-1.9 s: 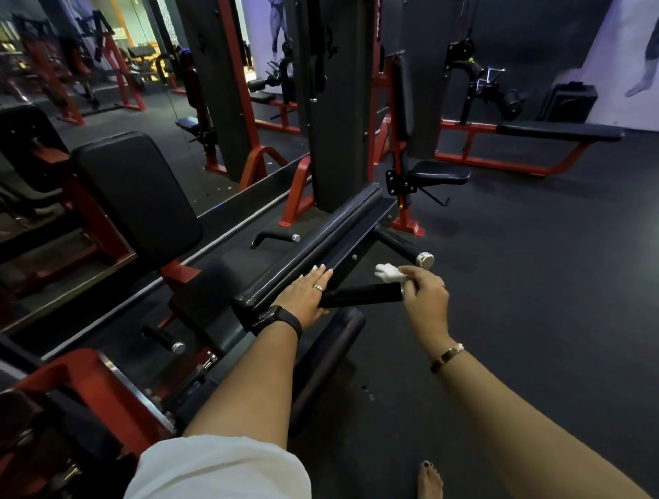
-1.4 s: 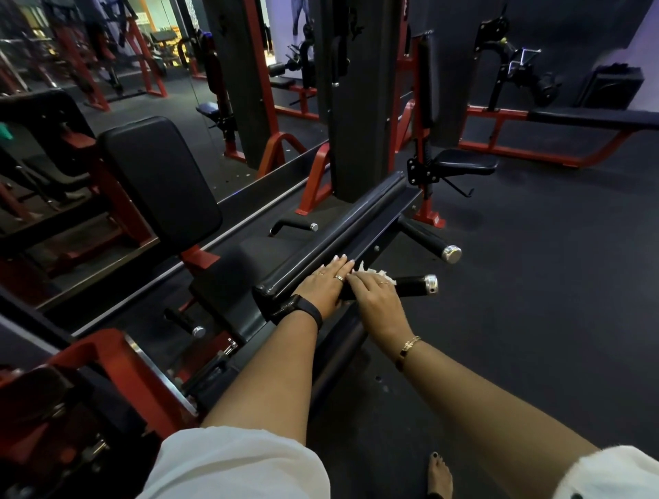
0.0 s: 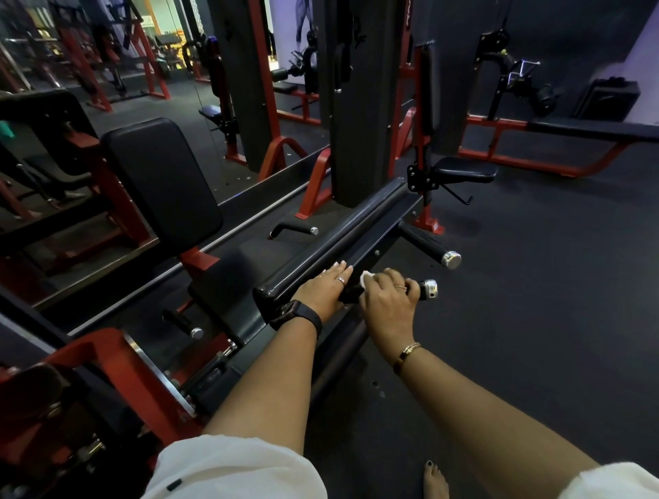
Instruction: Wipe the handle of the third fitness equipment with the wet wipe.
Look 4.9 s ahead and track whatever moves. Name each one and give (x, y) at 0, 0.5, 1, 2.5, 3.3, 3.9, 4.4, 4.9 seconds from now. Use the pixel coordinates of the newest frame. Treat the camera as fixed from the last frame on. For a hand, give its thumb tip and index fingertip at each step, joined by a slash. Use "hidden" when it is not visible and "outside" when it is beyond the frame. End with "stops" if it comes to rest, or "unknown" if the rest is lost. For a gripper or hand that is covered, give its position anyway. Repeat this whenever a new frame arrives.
white wet wipe: (367, 279) (367, 276) (368, 273) (423, 274) (422, 285) (436, 281) (425, 294) (397, 280)
left hand: (342, 295)/(350, 259) (338, 291)/(350, 260) (342, 302)/(350, 261) (406, 321)/(405, 271) (403, 323)/(402, 275) (402, 325)/(402, 276) (395, 316)/(403, 275) (338, 305)/(332, 262)
right hand: (363, 298)/(362, 281) (357, 322)/(339, 303) (392, 302)/(379, 276) (416, 295)/(428, 273) (436, 280)/(423, 276) (438, 293)/(432, 282) (431, 273)/(423, 289) (404, 279)/(406, 288)

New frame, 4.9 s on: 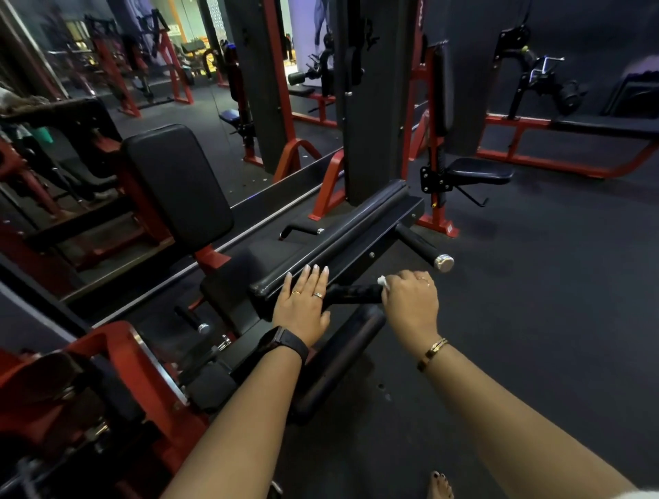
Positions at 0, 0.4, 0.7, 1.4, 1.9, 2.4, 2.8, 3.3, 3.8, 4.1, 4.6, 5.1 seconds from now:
white wet wipe: (383, 282) (341, 276) (352, 284) (374, 274) (338, 276) (405, 273) (422, 277) (416, 281) (412, 287) (423, 290) (382, 301) (347, 316)
left hand: (327, 305)/(321, 264) (317, 302)/(320, 270) (319, 302)/(320, 269) (319, 302)/(320, 269) (319, 302)/(319, 269) (319, 304)/(319, 271) (320, 302)/(321, 270) (373, 317)/(380, 277) (374, 323)/(381, 279) (373, 323)/(381, 279) (366, 321)/(378, 279) (335, 318)/(338, 276)
right hand: (390, 281)/(392, 290) (339, 309)/(332, 287) (383, 304)/(365, 286) (395, 302)/(381, 282) (353, 308)/(334, 280) (426, 322)/(408, 286) (433, 327)/(424, 288) (418, 301)/(417, 279) (406, 282)/(406, 279) (426, 300)/(415, 292) (375, 310)/(366, 303) (351, 315)/(340, 309)

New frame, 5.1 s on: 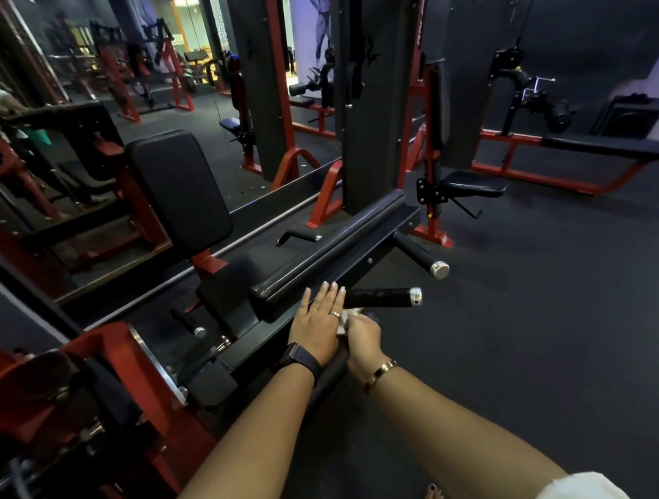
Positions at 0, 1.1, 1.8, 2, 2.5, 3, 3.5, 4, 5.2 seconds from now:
white wet wipe: (347, 319) (387, 283) (408, 285) (414, 286) (409, 288) (406, 288) (395, 284) (372, 294) (518, 310)
left hand: (335, 321)/(339, 280) (345, 326)/(346, 283) (367, 321)/(371, 279) (375, 320)/(381, 278) (385, 320)/(393, 278) (379, 324)/(392, 282) (378, 326)/(390, 284) (329, 316)/(320, 274) (524, 305)/(525, 284)
right hand: (350, 318)/(340, 312) (412, 311)/(401, 285) (392, 305)/(384, 280) (426, 312)/(421, 288) (415, 308)/(411, 283) (401, 298)/(409, 275) (399, 294)/(399, 277) (332, 307)/(333, 283) (517, 309)/(513, 305)

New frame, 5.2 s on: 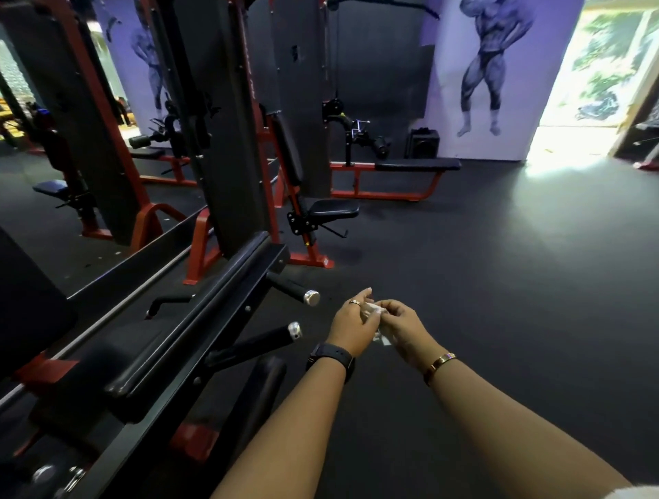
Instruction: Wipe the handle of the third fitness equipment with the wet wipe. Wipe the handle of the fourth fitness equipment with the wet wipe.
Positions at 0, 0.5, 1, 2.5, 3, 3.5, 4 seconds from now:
white wet wipe: (375, 314) (467, 307) (539, 273) (358, 174) (301, 163) (234, 165) (175, 177)
left hand: (377, 309)/(374, 291) (462, 295)/(465, 295) (528, 263)/(528, 262) (348, 168)/(352, 172) (290, 157)/(293, 161) (223, 161)/(228, 163) (162, 174)/(169, 176)
right hand: (374, 314)/(371, 311) (467, 298)/(467, 290) (548, 268)/(544, 259) (364, 166)/(359, 167) (303, 155)/(299, 156) (236, 158)/(231, 160) (173, 170)/(168, 174)

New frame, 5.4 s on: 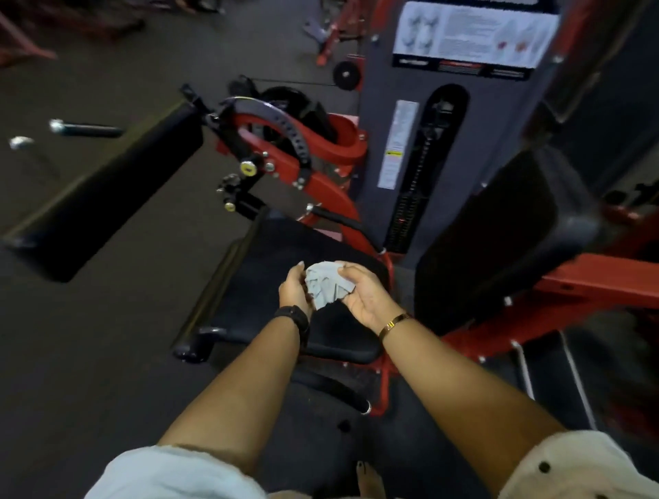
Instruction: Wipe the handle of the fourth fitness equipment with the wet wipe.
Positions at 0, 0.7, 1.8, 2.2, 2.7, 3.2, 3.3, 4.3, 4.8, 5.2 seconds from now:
white wet wipe: (327, 283) (258, 344) (242, 366) (260, 352) (265, 357) (271, 360) (275, 361) (294, 372) (309, 362) (314, 373)
left hand: (304, 265)/(318, 271) (222, 342)/(243, 339) (223, 356)/(245, 354) (249, 361)/(252, 352) (265, 381)/(255, 349) (260, 379)/(257, 347) (260, 378)/(256, 346) (279, 378)/(277, 349) (296, 381)/(292, 352) (300, 384)/(294, 355)
right hand: (337, 272)/(332, 265) (268, 340)/(264, 332) (265, 367)/(246, 362) (277, 366)/(264, 350) (289, 372)/(271, 355) (298, 376)/(278, 366) (296, 379)/(274, 375) (319, 387)/(297, 379) (335, 389)/(307, 375) (346, 388)/(316, 377)

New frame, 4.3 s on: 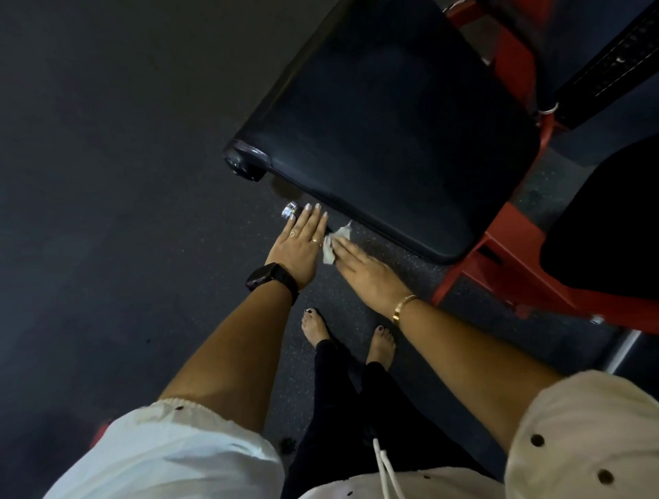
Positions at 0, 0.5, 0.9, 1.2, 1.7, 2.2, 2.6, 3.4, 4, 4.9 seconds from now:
white wet wipe: (335, 243) (358, 239) (359, 256) (382, 284) (398, 292) (404, 295) (395, 288) (408, 292) (405, 275) (319, 212)
left hand: (313, 243)/(322, 207) (332, 255)/(340, 219) (336, 260)/(342, 224) (341, 273)/(365, 239) (354, 275)/(377, 239) (359, 283)/(384, 245) (376, 284)/(405, 253) (374, 287)/(405, 255) (374, 286)/(408, 257) (298, 213)/(294, 180)
right hand: (359, 272)/(335, 252) (378, 283)/(349, 254) (391, 289)/(359, 262) (414, 308)/(383, 283) (407, 303)/(398, 274) (401, 311)/(402, 295) (392, 310)/(392, 301) (412, 295)/(412, 287) (399, 289)/(396, 278) (318, 213)/(317, 206)

